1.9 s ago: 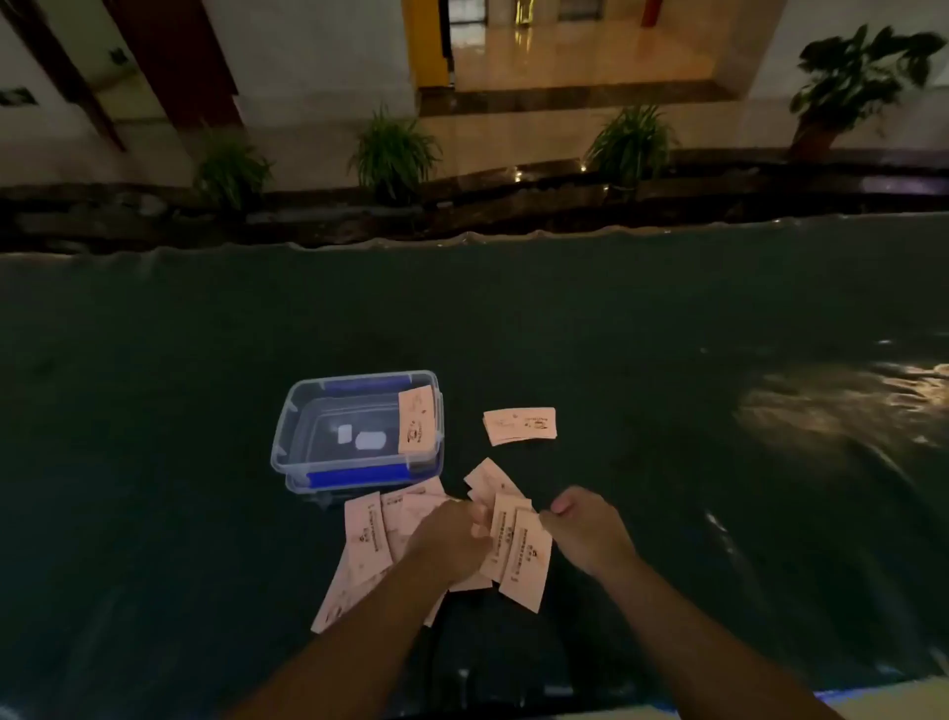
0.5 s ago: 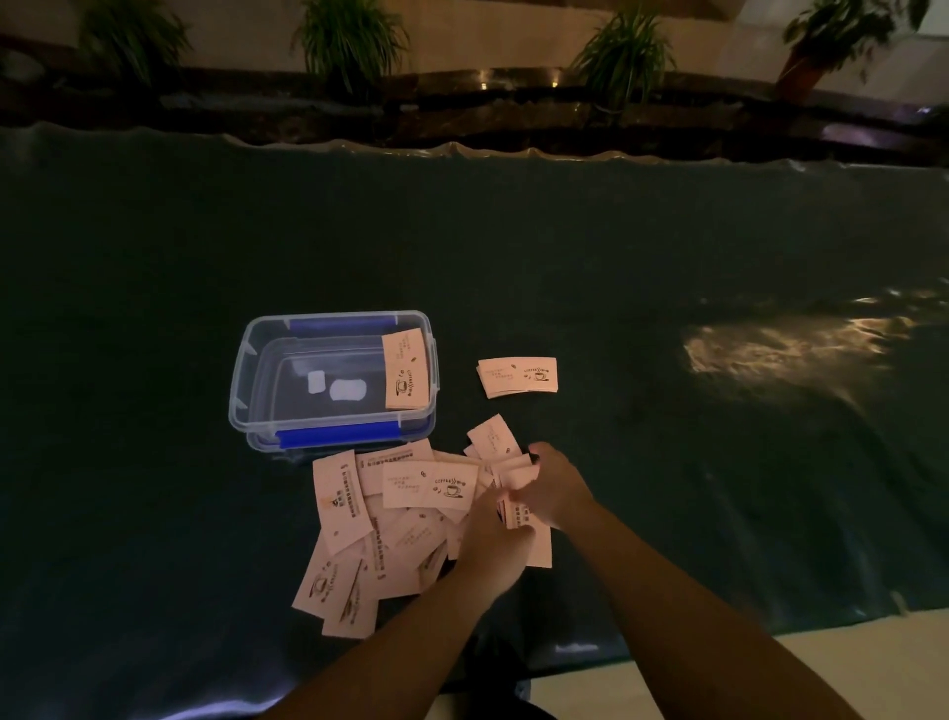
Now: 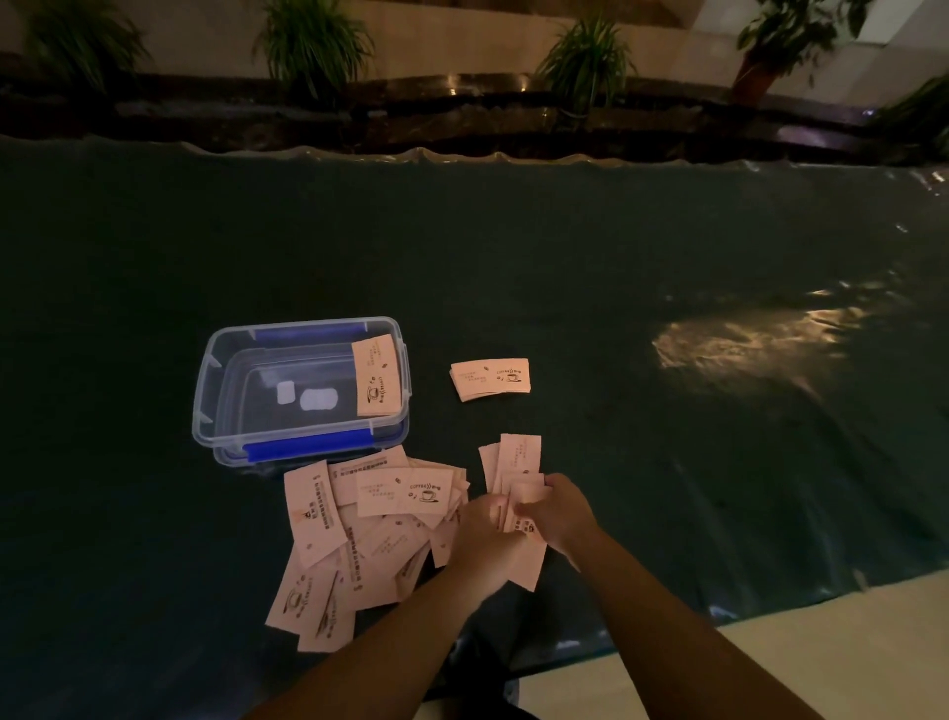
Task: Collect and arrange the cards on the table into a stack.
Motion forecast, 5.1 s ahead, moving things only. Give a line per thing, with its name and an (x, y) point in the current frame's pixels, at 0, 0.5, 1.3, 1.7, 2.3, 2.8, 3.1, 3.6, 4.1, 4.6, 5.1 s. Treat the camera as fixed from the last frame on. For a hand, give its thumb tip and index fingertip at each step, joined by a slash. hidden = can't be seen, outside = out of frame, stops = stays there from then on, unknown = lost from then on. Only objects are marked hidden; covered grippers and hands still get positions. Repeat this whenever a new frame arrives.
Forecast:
bunch of pink cards: (517, 505) (527, 514) (514, 525) (509, 534) (496, 520) (465, 493) (486, 504) (526, 535) (541, 532) (517, 524) (549, 529)
loose pink cards: (363, 537) (363, 537) (365, 535) (356, 535) (352, 541) (331, 534) (333, 541) (342, 544) (345, 544) (350, 542) (353, 528)
left hand: (521, 528)/(507, 506) (499, 520)/(500, 490) (436, 537)/(463, 484) (429, 520)/(442, 468) (402, 510)/(391, 481) (444, 531)/(435, 513) (479, 544)/(474, 517) (460, 565)/(442, 504) (487, 539)/(468, 506) (476, 579)/(496, 535) (481, 553)/(503, 510)
right hand: (517, 507)/(538, 480) (529, 514)/(541, 502) (517, 524)/(517, 509) (501, 528)/(507, 515) (495, 512)/(493, 495) (458, 486)/(458, 464) (484, 498)/(489, 477) (534, 532)/(530, 522) (548, 530)/(541, 522) (515, 522)/(518, 505) (551, 521)/(551, 509)

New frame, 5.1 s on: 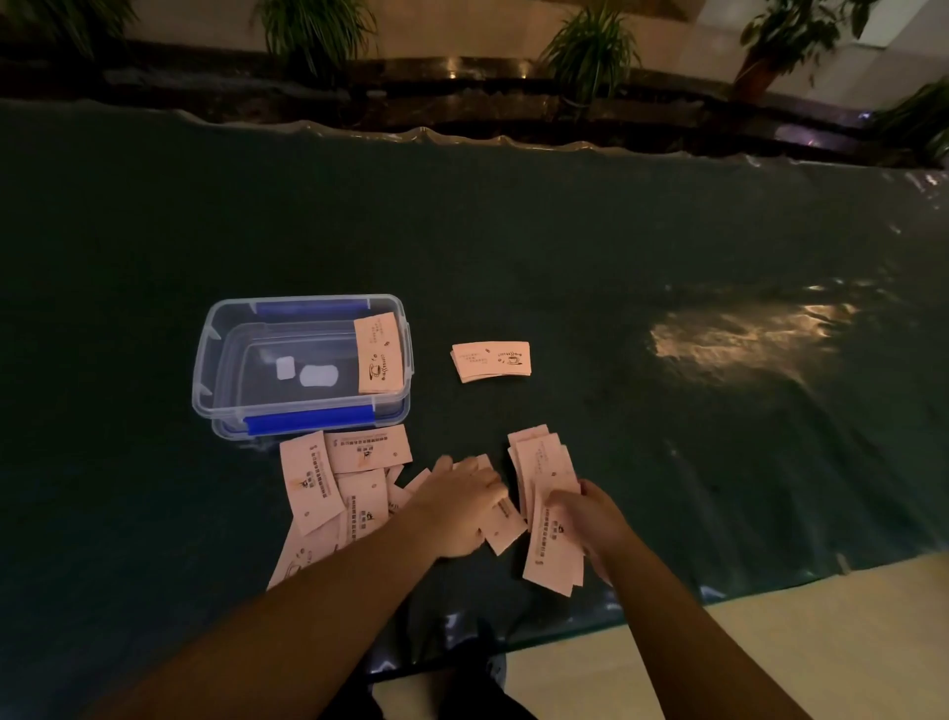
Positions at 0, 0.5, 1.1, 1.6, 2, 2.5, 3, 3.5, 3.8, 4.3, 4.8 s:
bunch of pink cards: (547, 509) (536, 526) (526, 530) (523, 533) (533, 541) (498, 538) (496, 543) (483, 529) (441, 515) (411, 526) (458, 531)
loose pink cards: (356, 502) (353, 508) (349, 519) (352, 516) (347, 508) (343, 504) (357, 516) (360, 520) (358, 516) (335, 515) (360, 513)
left hand: (480, 530)/(502, 490) (496, 514)/(479, 470) (484, 551)/(480, 503) (456, 602)/(448, 541) (460, 545)/(490, 481) (418, 516)/(398, 471) (339, 508)/(285, 471) (329, 549)/(365, 482) (341, 532)/(313, 497) (388, 520)/(376, 495) (363, 480)/(347, 436)
right hand: (549, 502)/(549, 490) (547, 518)/(538, 517) (533, 521)/(537, 514) (530, 523)/(528, 518) (536, 535)/(533, 525) (489, 539)/(496, 514) (486, 539)/(496, 514) (482, 511)/(480, 509) (442, 505)/(439, 496) (420, 526)/(418, 502) (462, 531)/(458, 504)

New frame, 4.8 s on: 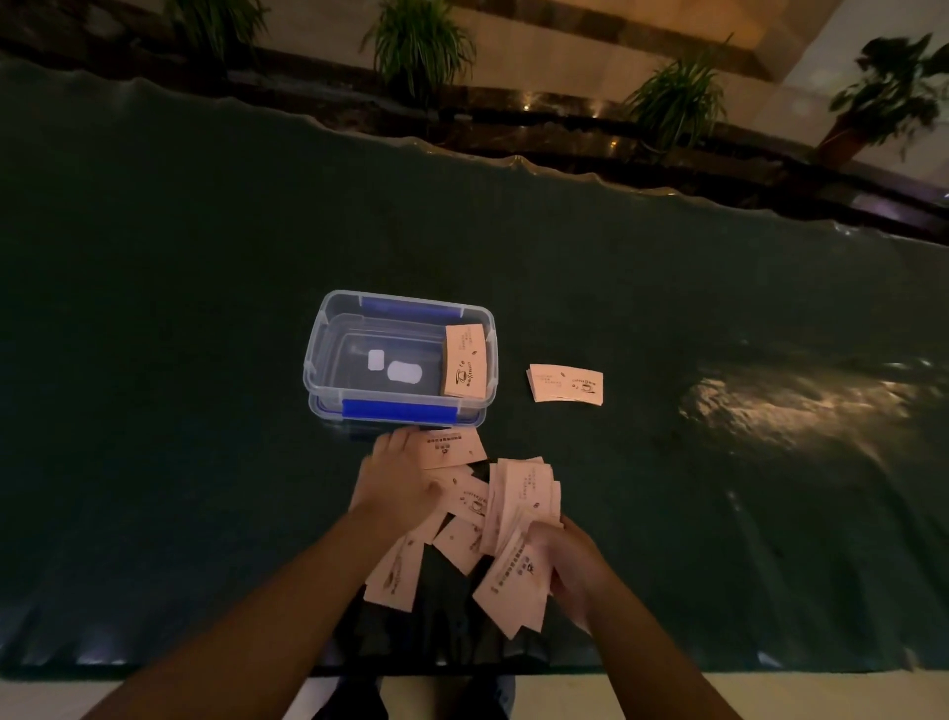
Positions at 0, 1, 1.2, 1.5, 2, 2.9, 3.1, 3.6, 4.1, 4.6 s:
bunch of pink cards: (520, 543) (498, 506) (499, 508) (511, 511) (557, 546) (527, 553) (525, 554) (527, 564) (510, 549) (487, 550)
loose pink cards: (430, 508) (405, 518) (400, 521) (402, 520) (404, 518) (416, 508) (416, 517) (383, 538) (395, 541) (358, 524)
left hand: (438, 476)/(427, 433) (474, 516)/(455, 512) (473, 523)/(456, 509) (477, 507)/(466, 491) (509, 539)/(500, 502) (432, 513)/(407, 458) (425, 526)/(417, 468) (378, 574)/(355, 512) (386, 576)/(385, 509) (420, 535)/(418, 499)
right hand: (525, 544)/(523, 517) (499, 505)/(493, 479) (494, 505)/(492, 478) (511, 509)/(512, 483) (557, 536)/(556, 515) (517, 568)/(518, 518) (514, 574)/(515, 520) (524, 567)/(527, 522) (509, 549)/(509, 511) (480, 565)/(481, 511)

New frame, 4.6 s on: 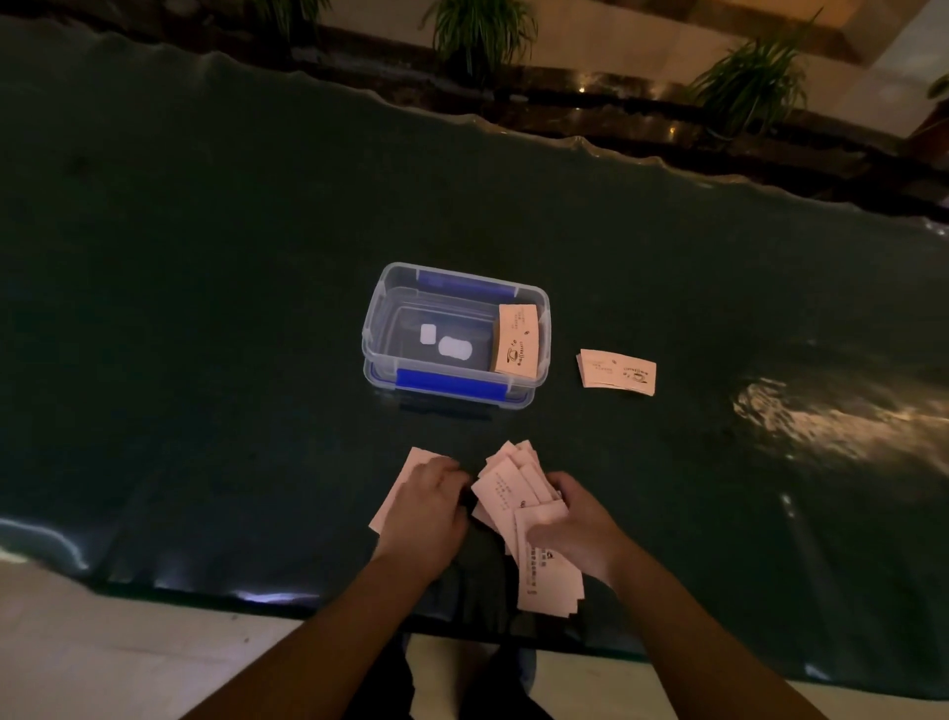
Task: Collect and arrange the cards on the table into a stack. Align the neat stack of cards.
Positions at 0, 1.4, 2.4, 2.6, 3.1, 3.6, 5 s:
bunch of pink cards: (531, 527) (495, 530) (556, 402) (603, 387) (657, 381) (635, 367) (644, 398)
left hand: (465, 507)/(464, 472) (471, 483)/(465, 500) (550, 381)/(549, 375) (593, 368)/(584, 363) (664, 375)/(654, 381) (645, 355)/(581, 382) (660, 374)/(621, 368)
right hand: (524, 541)/(526, 489) (504, 533)/(502, 498) (620, 411)/(580, 403) (679, 414)/(637, 405) (684, 376)/(689, 372) (655, 360)/(665, 363) (666, 419)/(648, 404)

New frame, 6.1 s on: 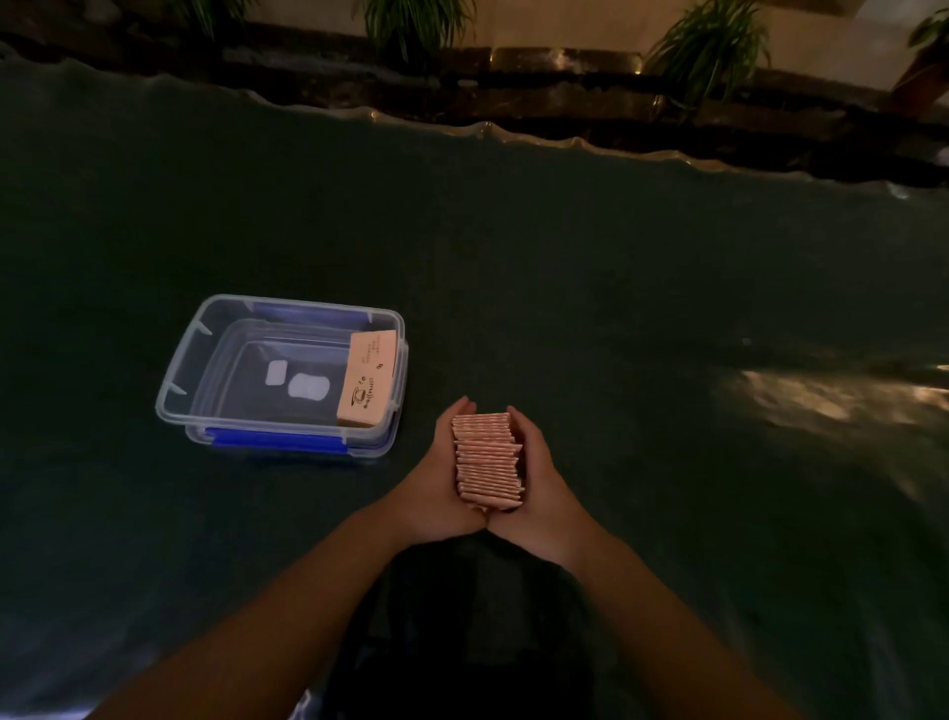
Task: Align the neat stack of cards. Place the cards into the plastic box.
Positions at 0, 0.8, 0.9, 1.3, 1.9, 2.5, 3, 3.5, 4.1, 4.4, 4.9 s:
bunch of pink cards: (488, 462) (491, 448) (499, 455) (517, 469) (499, 477) (499, 477) (506, 473) (513, 466) (400, 385) (312, 345) (286, 365)
left hand: (510, 526)/(470, 398) (499, 508)/(489, 426) (508, 513)/(498, 438) (487, 518)/(484, 434) (478, 518)/(460, 420) (480, 515)/(464, 427) (487, 512)/(472, 427) (487, 511)/(485, 433) (382, 391)/(384, 352) (285, 334)/(304, 318) (282, 342)/(294, 341)
right hand: (462, 518)/(504, 410) (494, 515)/(536, 431) (496, 516)/(532, 441) (524, 520)/(559, 429) (515, 525)/(556, 420) (519, 519)/(546, 440) (528, 521)/(549, 445) (529, 525)/(543, 454) (391, 429)/(447, 363) (301, 343)/(330, 307) (271, 346)/(315, 348)

